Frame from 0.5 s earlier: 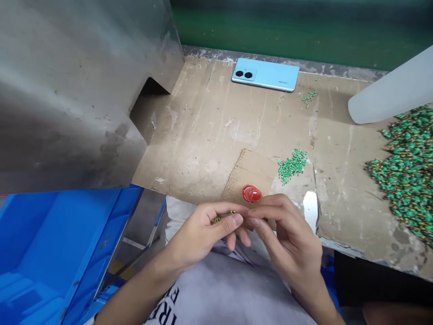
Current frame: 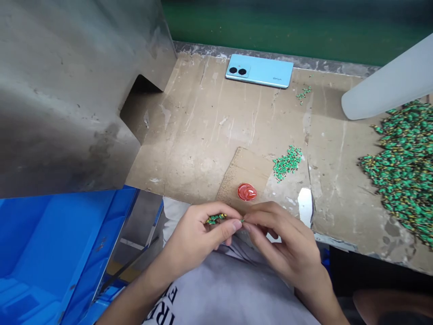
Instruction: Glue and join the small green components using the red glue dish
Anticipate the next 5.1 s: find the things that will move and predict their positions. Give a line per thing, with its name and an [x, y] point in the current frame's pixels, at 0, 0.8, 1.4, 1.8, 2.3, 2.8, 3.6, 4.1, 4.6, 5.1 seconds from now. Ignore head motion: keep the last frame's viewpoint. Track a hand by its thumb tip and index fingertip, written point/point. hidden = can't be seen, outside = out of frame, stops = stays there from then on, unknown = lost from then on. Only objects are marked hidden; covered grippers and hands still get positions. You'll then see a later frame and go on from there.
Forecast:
handful of green and gold components: [215, 219] [215, 224] hidden hidden hidden [187, 208] [194, 213] [191, 211] [195, 217] [197, 218]
small green pin component: [242, 220] [253, 205] [260, 195] [256, 196] [265, 198] [254, 202] [238, 207] [238, 210] [237, 212] [238, 218]
green and gold component: hidden hidden [207, 197] [211, 198] [216, 198] [204, 195] [215, 205] [214, 203] [218, 212] [223, 222]
left hand: [240, 221]/[240, 225] [239, 217]/[236, 230] [221, 198]/[225, 205] [211, 196]/[225, 203] [218, 197]/[224, 184] [212, 194]/[210, 196] [218, 204]/[221, 202] [217, 204]/[219, 198] [222, 211]/[224, 212] [227, 218]/[228, 214]
right hand: [249, 224]/[241, 225] [246, 226]/[242, 229] [265, 196]/[262, 197] [259, 197]/[258, 198] [270, 202]/[266, 204] [238, 207]/[237, 210] [243, 211]/[241, 216] [240, 210]/[238, 216] [242, 213]/[240, 218] [244, 221]/[242, 228]

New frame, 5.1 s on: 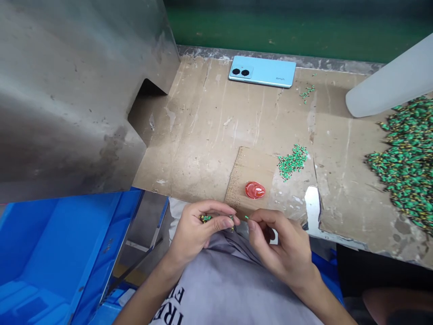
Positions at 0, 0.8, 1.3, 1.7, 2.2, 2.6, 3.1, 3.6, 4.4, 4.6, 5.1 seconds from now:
handful of green and gold components: [206, 218] [206, 217] [206, 218] [208, 219] [210, 226] [210, 226] [211, 225] [207, 224] stops
small green pin component: [246, 218] [246, 217] [247, 217] [247, 219] [244, 236] [243, 235] [242, 235] [239, 232] [239, 228] [239, 230] [236, 230]
green and gold component: [231, 221] [229, 224] [232, 221] [234, 219] [241, 234] [240, 234] [239, 234] [236, 231] [235, 227] [235, 229] [233, 230]
left hand: [236, 217]/[236, 214] [233, 211]/[234, 209] [236, 216]/[234, 214] [241, 222]/[236, 215] [252, 243]/[239, 233] [253, 245]/[244, 237] [253, 241]/[241, 237] [244, 234]/[236, 232] [245, 234]/[234, 221] [245, 238]/[235, 229] [245, 238]/[230, 231]
right hand: [253, 220]/[251, 227] [252, 220]/[251, 227] [254, 219]/[252, 227] [252, 223]/[252, 230] [244, 234]/[246, 241] [245, 232]/[246, 241] [243, 233]/[243, 241] [239, 236]/[238, 233] [241, 232]/[239, 232] [241, 234]/[239, 236] [244, 235]/[240, 243]

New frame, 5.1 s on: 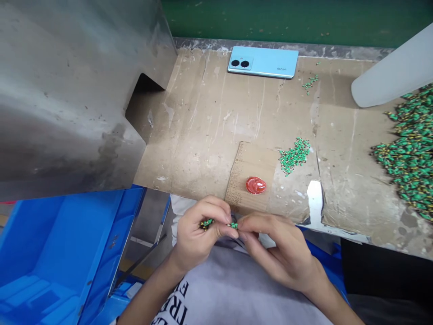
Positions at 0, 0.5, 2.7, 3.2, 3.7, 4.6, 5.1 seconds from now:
handful of green and gold components: [206, 223] [204, 221] hidden [217, 291] [212, 243] [236, 203] [243, 191]
left hand: [245, 233]/[230, 226] [242, 227]/[226, 211] unknown
right hand: [245, 230]/[240, 238] [243, 227]/[236, 230] [313, 175]/[318, 169] [288, 173]/[289, 160] [291, 172]/[290, 172] [307, 177]/[306, 171] [312, 196]/[314, 186]

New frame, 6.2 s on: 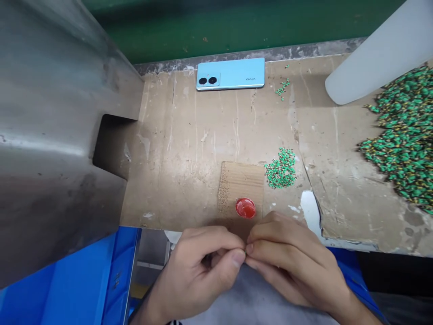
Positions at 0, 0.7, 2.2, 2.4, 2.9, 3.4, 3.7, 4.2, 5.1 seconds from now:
handful of green and gold components: hidden hidden hidden hidden hidden [179, 242] [177, 244] [181, 252] [195, 265]
small green pin component: hidden hidden [255, 211] [254, 212] [259, 226] [245, 237] [238, 242] [247, 246] [236, 265]
green and gold component: hidden hidden [202, 222] [205, 225] [200, 217] [204, 224] [205, 231] [213, 238] [232, 265]
left hand: [244, 249]/[243, 266] [249, 260]/[248, 275] [202, 220]/[210, 212] [203, 222]/[208, 221] [202, 219]/[206, 214] [201, 226]/[204, 220] [200, 231]/[202, 226] [209, 240]/[211, 236] [239, 270]/[237, 267]
right hand: [254, 255]/[246, 256] [263, 263]/[257, 268] [259, 211]/[259, 217] [259, 212]/[258, 218] [262, 228]/[258, 233] [244, 236]/[243, 242] [245, 240]/[243, 245] [253, 247]/[250, 255] [243, 265]/[242, 277]

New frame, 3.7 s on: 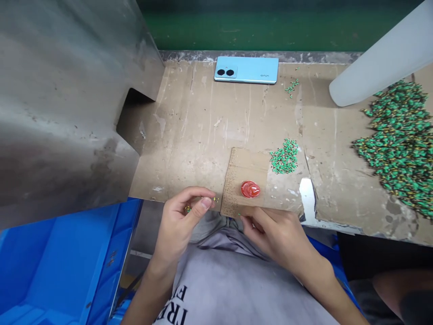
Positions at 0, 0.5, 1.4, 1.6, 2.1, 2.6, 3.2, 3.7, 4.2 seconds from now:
handful of green and gold components: [188, 209] [191, 216] [204, 225] [205, 226] [208, 225] [207, 227] [209, 229] [211, 231] [212, 225]
small green pin component: [240, 216] [251, 215] [242, 227] [243, 230] [245, 233] [243, 229] [246, 227] stops
green and gold component: [214, 200] [220, 207] [238, 226] [240, 229] [242, 231] [246, 231] [242, 227] stops
left hand: [210, 198]/[210, 197] [217, 208]/[219, 205] [243, 231]/[243, 227] [246, 234]/[244, 231] [249, 235]/[244, 233] [250, 231]/[243, 233] [246, 233]/[252, 226] [235, 230]/[246, 226] [237, 230]/[241, 229]
right hand: [248, 214]/[244, 220] [256, 215]/[254, 222] [247, 227]/[246, 236] [247, 227]/[247, 235] [248, 227]/[246, 235] [246, 239]/[243, 228] [254, 234]/[244, 236] [257, 234]/[243, 238] [252, 231]/[243, 236]

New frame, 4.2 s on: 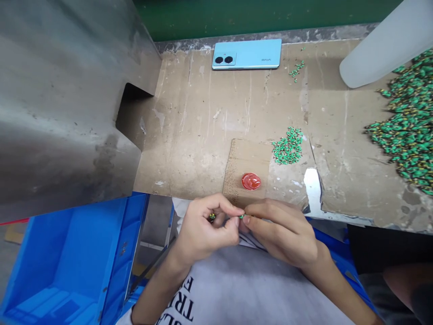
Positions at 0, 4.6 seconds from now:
right hand: [251, 222]/[242, 228] [313, 162]/[309, 160]

